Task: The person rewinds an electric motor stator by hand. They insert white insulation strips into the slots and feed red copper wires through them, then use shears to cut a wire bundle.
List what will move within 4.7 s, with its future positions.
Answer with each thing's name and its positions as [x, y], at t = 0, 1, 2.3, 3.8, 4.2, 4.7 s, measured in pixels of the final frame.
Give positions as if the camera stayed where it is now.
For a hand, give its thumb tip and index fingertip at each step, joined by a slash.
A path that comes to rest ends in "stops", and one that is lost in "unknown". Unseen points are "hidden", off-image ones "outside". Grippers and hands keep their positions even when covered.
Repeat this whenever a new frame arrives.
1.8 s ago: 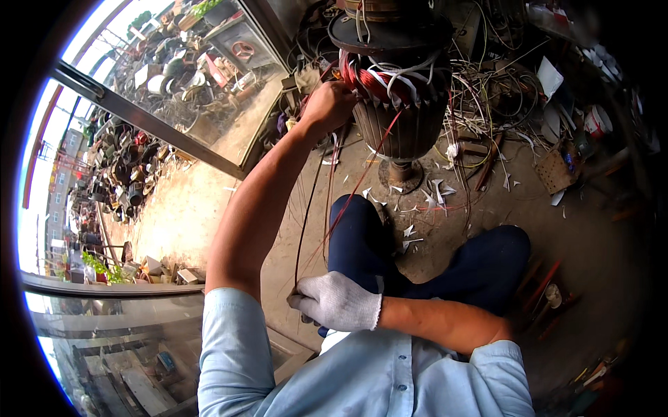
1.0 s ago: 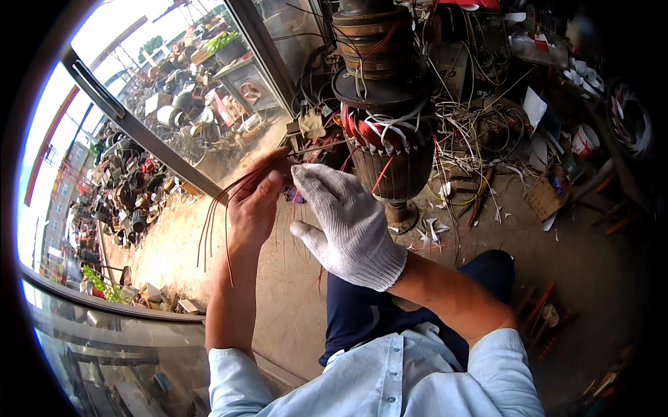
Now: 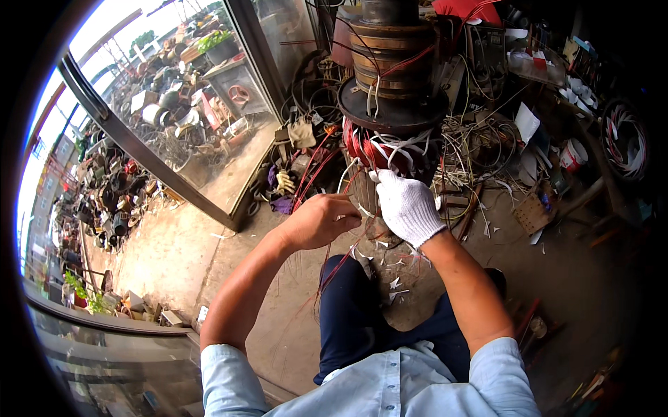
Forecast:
red copper wire bundle: [350, 186] [367, 165] [372, 165] [360, 138] [366, 133] [364, 128]
left hand: [355, 218]/[356, 213] [371, 143]/[372, 127] [373, 139]/[375, 129] [358, 102]/[362, 98] [355, 111]/[363, 105] [358, 119]/[366, 109]
right hand: [381, 185]/[380, 176] [387, 179]/[383, 169] [379, 171]/[384, 170] [385, 155]/[384, 147] [383, 157]/[383, 153] [365, 148]/[366, 145]

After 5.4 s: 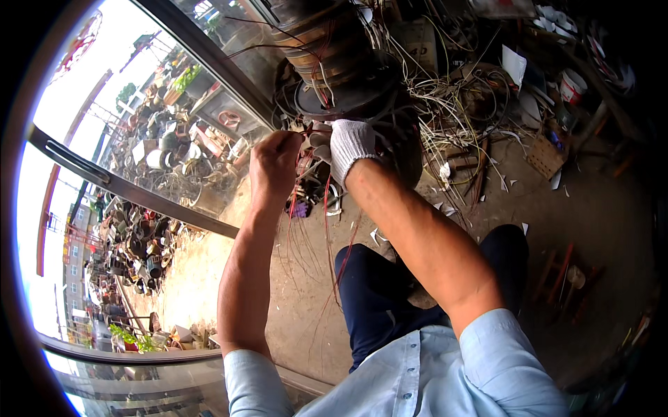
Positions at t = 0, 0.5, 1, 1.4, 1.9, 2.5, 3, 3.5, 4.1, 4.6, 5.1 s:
red copper wire bundle: [309, 130] [325, 131] [338, 114] [330, 105] [327, 109] [325, 106] [303, 93] [266, 81] [275, 122] [282, 153] [282, 145]
left hand: [301, 136]/[301, 141] [325, 136]/[323, 135] [333, 97]/[329, 96] [337, 95]/[337, 91] [329, 102]/[331, 99] [320, 94]/[316, 91] [289, 79]/[288, 80] [237, 76]/[236, 74] [194, 67]/[188, 63] [339, 138]/[332, 139] [339, 129]/[332, 114]
right hand: [322, 134]/[322, 138] [349, 132]/[345, 131] [349, 135]/[343, 134] [346, 135]/[340, 132] [347, 135]/[342, 133] [344, 115]/[337, 116] [342, 133]/[334, 141] [335, 132]/[330, 132] [329, 132]/[338, 139] [346, 116]/[331, 104] [353, 96]/[345, 85]

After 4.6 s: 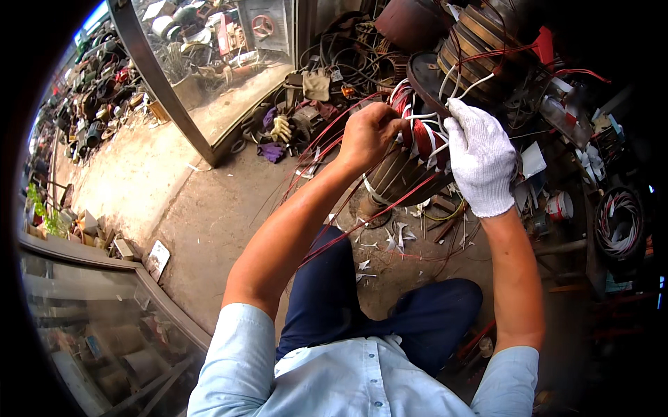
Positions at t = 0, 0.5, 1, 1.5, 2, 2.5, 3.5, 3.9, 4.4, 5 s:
red copper wire bundle: [365, 100] [371, 92] [396, 88] [368, 46] [368, 46] [368, 46] [357, 40] [352, 45] [481, 50] [457, 19]
left hand: [405, 125]/[394, 120] [407, 117]/[414, 99] [409, 120]/[421, 100] [428, 139]/[433, 118] [390, 129]/[389, 112] [430, 125]/[424, 113] [445, 129]/[440, 115] [435, 123]/[438, 119] [438, 115]/[439, 111] [442, 134]/[431, 106]
right hand: [454, 122]/[457, 105] [467, 111]/[469, 98] [471, 103]/[473, 90] [451, 111]/[449, 94] [454, 152]/[458, 133] [444, 148]/[447, 128] [424, 88]/[443, 54] [421, 73]/[433, 60] [461, 63]/[458, 66] [480, 212]/[485, 201]

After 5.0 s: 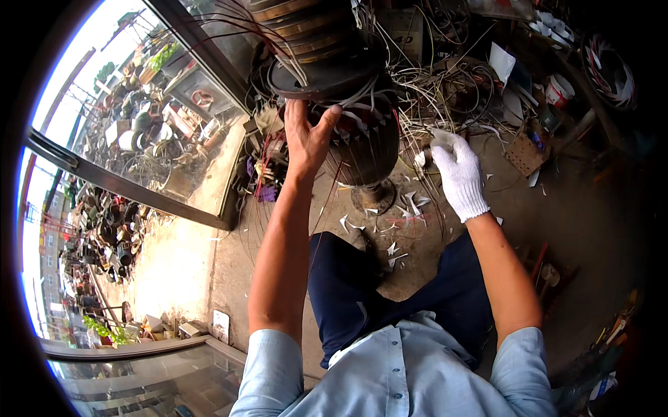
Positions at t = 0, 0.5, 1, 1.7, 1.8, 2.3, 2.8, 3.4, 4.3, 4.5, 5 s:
red copper wire bundle: [328, 196] [335, 175] [342, 155] [352, 219] [351, 220] [332, 208] [332, 208] [332, 208] [332, 208] [332, 208] [355, 142]
red copper wire bundle: hidden hidden [296, 209] [296, 209] [296, 209] [296, 209] [296, 209] [296, 209] [267, 214] [255, 217] [289, 192]
red copper wire bundle: [417, 141] [421, 190] [415, 183] [443, 182] [441, 179] [432, 158] [436, 161] [414, 170] [409, 179] [405, 180] [422, 183]
left hand: [338, 107]/[318, 90] [339, 138]/[304, 114] [339, 171]/[337, 160] [339, 266]/[337, 253] [337, 273]/[334, 259] [305, 202]/[278, 178] [295, 138]/[297, 135] [228, 304]/[226, 295] [246, 265]/[247, 253] [240, 283]/[227, 269] [356, 152]/[352, 148]
right hand: [433, 148]/[434, 134] [443, 191]/[441, 184] [448, 199]/[446, 192] [448, 207]/[446, 202] [446, 206]/[443, 201] [431, 202]/[427, 199] [433, 206]/[427, 204] [429, 198]/[425, 193] [425, 207]/[422, 202] [425, 205]/[422, 199] [442, 210]/[438, 205]

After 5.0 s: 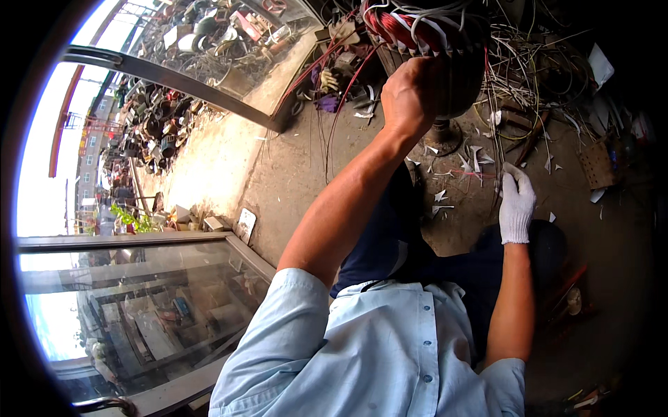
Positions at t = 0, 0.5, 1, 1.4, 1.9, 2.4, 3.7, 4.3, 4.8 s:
red copper wire bundle: [432, 60] [363, 149] [407, 105] [407, 105] [407, 105] [431, 67] [401, 102] stops
red copper wire bundle: [495, 136] [512, 146] [486, 100] [468, 54] [438, 205] hidden hidden [419, 99] [419, 99]
left hand: [431, 73]/[427, 68] [328, 199]/[330, 192] [330, 202]/[318, 178] [429, 206]/[433, 178] [468, 86]/[476, 93] [434, 72]/[442, 72] [336, 46]/[348, 26] [217, 147]/[219, 147] [325, 173]/[331, 166]
right hand: [507, 174]/[504, 166] [506, 176]/[502, 168] [492, 126]/[513, 108] [479, 67]/[479, 55] [435, 254]/[443, 241] [477, 84]/[486, 66] [469, 31]/[477, 33] [486, 41]/[494, 33] [494, 32]/[490, 36]

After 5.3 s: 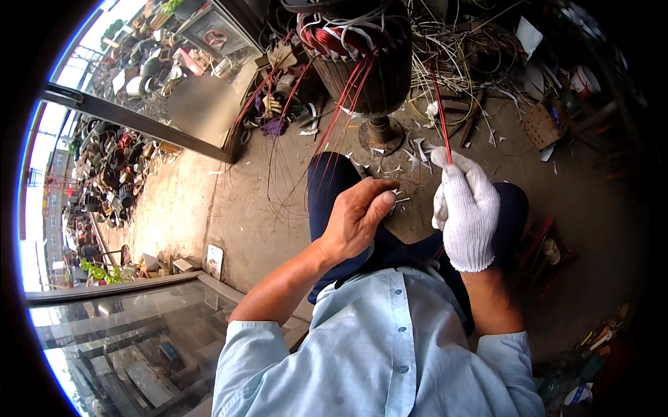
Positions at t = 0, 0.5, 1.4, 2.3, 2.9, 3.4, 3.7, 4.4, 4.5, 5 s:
motor core with red copper windings: [353, 31] [353, 31] [353, 31] [357, 32] [350, 39] [349, 48] [343, 41] [391, 37] [382, 31] [384, 30]
red copper wire bundle: [444, 130] [354, 115] [381, 87] [381, 87] [381, 87] [381, 87] [381, 87] hidden hidden hidden
left hand: [388, 194]/[392, 185] [333, 134]/[343, 131] [195, 200]/[192, 190] outside outside outside outside outside outside outside
right hand: [446, 165]/[433, 156] [355, 256]/[351, 238] [425, 192]/[427, 181] [442, 113]/[448, 93] outside outside outside outside/[436, 2] [428, 1]/[432, 4] outside

